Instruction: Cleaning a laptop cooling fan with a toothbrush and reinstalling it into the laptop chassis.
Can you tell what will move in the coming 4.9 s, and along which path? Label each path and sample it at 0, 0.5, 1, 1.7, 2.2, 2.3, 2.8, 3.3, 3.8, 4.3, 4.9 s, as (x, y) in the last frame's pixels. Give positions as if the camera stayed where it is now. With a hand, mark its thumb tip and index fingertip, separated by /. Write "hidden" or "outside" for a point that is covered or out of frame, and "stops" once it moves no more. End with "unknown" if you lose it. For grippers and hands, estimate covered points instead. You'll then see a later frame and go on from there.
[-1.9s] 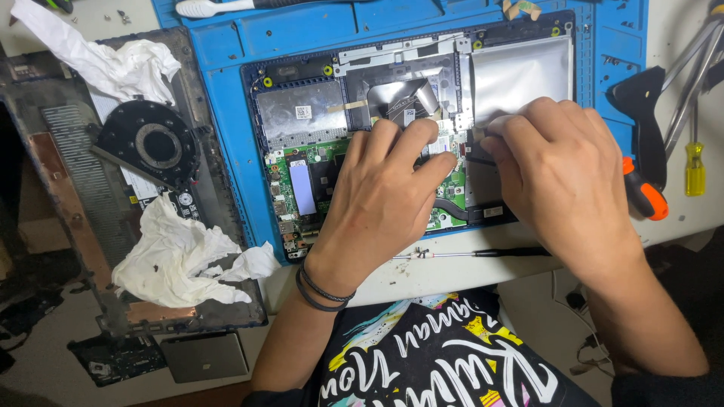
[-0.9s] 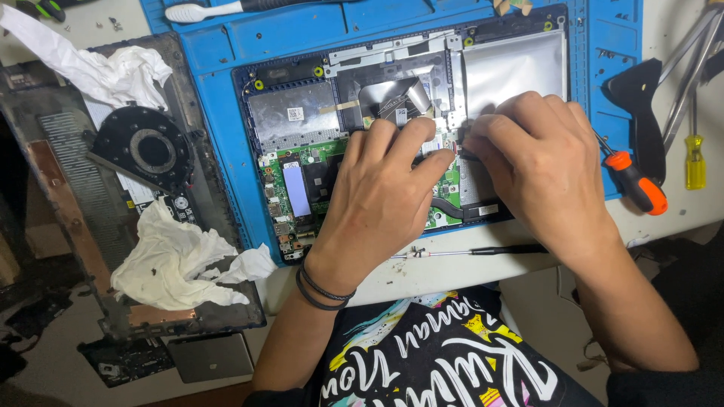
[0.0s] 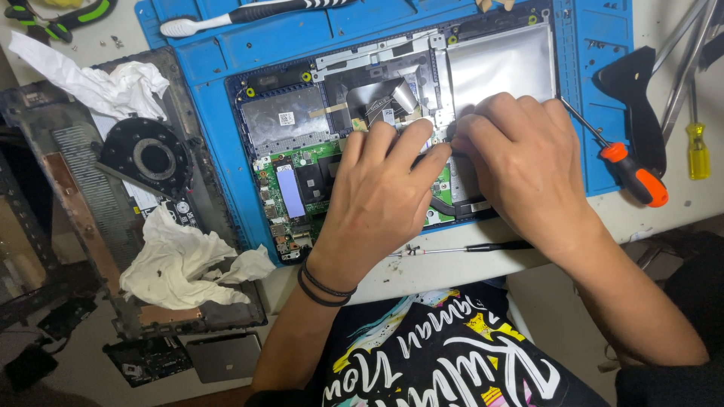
thin black laptop cable: (451, 136) (485, 123) (504, 113) (523, 112) (518, 110) (519, 111) hidden hidden hidden hidden hidden
left hand: (423, 171)/(439, 149) (417, 174)/(439, 147) (427, 180)/(441, 151) (482, 157)/(496, 125) (465, 129)/(477, 127) (464, 123)/(473, 132) (537, 107)/(534, 135) (508, 103)/(533, 123) (528, 101)/(539, 121) (532, 86)/(531, 120) (527, 91)/(532, 127)
right hand: (472, 123)/(468, 133) (520, 110)/(508, 106) (560, 114)/(546, 107) (540, 119)/(547, 112) (566, 115)/(558, 108) (568, 121)/(563, 113) (567, 132)/(562, 120) (560, 136)/(567, 125) (553, 135)/(565, 128) (564, 138)/(569, 125) (572, 138)/(566, 131)

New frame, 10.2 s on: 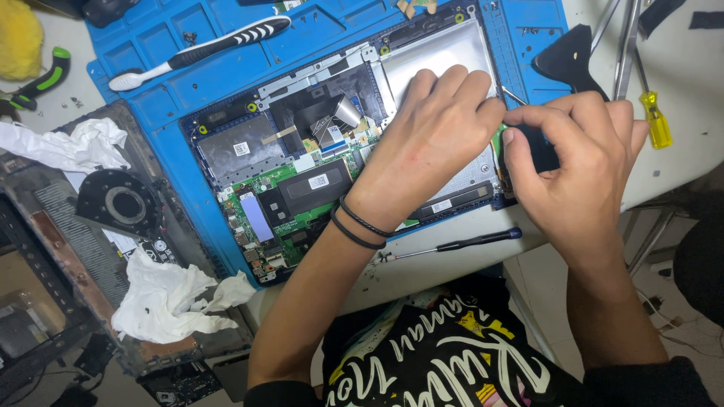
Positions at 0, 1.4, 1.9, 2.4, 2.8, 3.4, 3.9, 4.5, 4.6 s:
left hand: (450, 106)/(473, 126) (449, 108)/(471, 129) (454, 107)/(470, 129) (449, 107)/(472, 124) (459, 109)/(477, 123) (452, 101)/(468, 122) (446, 94)/(462, 125) (461, 97)/(467, 129) (453, 95)/(467, 133)

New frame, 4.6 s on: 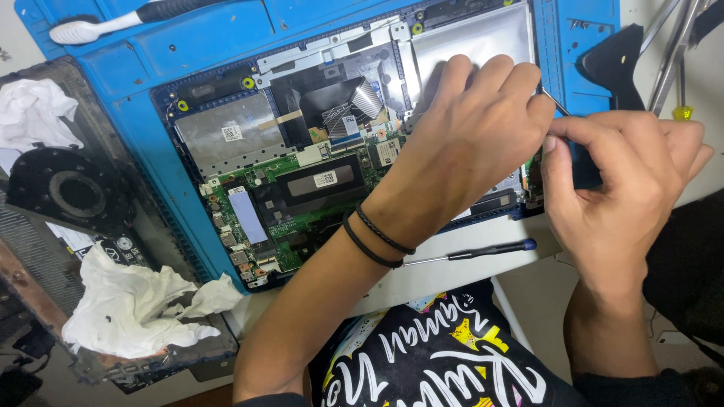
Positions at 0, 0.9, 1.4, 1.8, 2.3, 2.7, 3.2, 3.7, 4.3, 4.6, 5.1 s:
left hand: (496, 93)/(508, 139) (515, 93)/(516, 132) (493, 94)/(512, 136) (493, 108)/(510, 133) (507, 119)/(510, 134) (504, 119)/(505, 135) (509, 113)/(510, 125) (509, 119)/(526, 132) (359, 224)/(372, 216) (344, 373)/(352, 368) (324, 357)/(317, 335)
right hand: (560, 133)/(550, 137) (558, 136)/(551, 138) (546, 136)/(543, 137) (547, 138)/(539, 135) (547, 138)/(535, 132) (551, 142)/(534, 135) (558, 145)/(531, 130) (618, 145)/(557, 133) (579, 137)/(537, 137) (578, 149)/(523, 139) (628, 244)/(628, 217)

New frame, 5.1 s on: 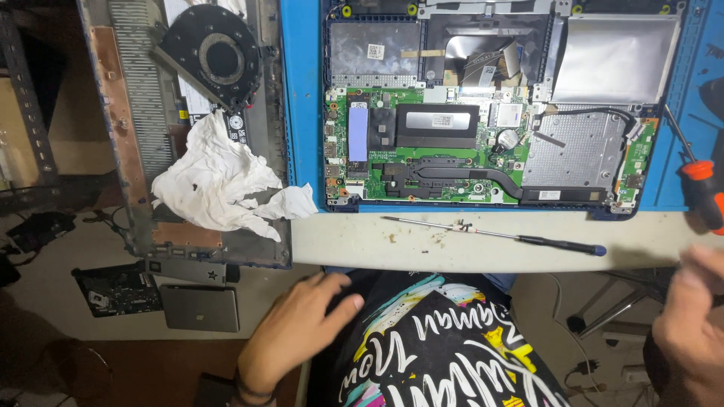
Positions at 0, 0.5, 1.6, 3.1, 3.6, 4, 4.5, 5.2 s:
black laptop cooling fan: (212, 55) (212, 55) (211, 54) (93, 196) (22, 250) (95, 286) (110, 261) (265, 219)
crumpled white tissue: (215, 181) (215, 181) (191, 226) (181, 203) (181, 203) (193, 212) (222, 147) (222, 147)
left hand: (359, 298)/(348, 282) (388, 222)/(372, 207) (170, 250)/(172, 230) outside outside outside (18, 313)/(21, 217) (177, 224)/(249, 152)
right hand: (691, 273)/(698, 247) (510, 260)/(532, 242) (227, 121)/(182, 19) (512, 246)/(530, 231) (482, 247)/(490, 233) (214, 202)/(211, 216) (255, 220)/(231, 181) (539, 250)/(551, 236)

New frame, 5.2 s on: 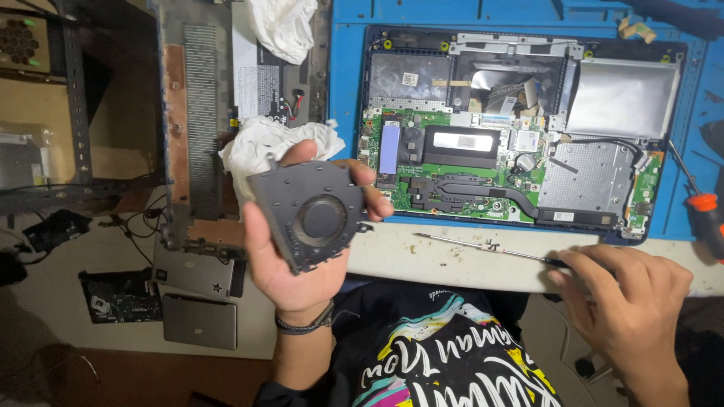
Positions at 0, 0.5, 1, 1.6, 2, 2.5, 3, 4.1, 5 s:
black laptop cooling fan: (310, 214) (285, 220) (322, 193) (283, 216) (265, 233) (253, 234) (287, 226) (262, 271) (231, 319)
black and white toothbrush: hidden hidden hidden (341, 273) (307, 266) (309, 277) (332, 260) (249, 314) (258, 301)
left hand: (245, 205)/(311, 150) (225, 210)/(285, 149) (264, 180)/(329, 125) (229, 219)/(276, 153) (204, 235)/(252, 166) (197, 234)/(245, 162) (223, 223)/(292, 151) (299, 292)/(251, 222) (245, 329)/(237, 267)

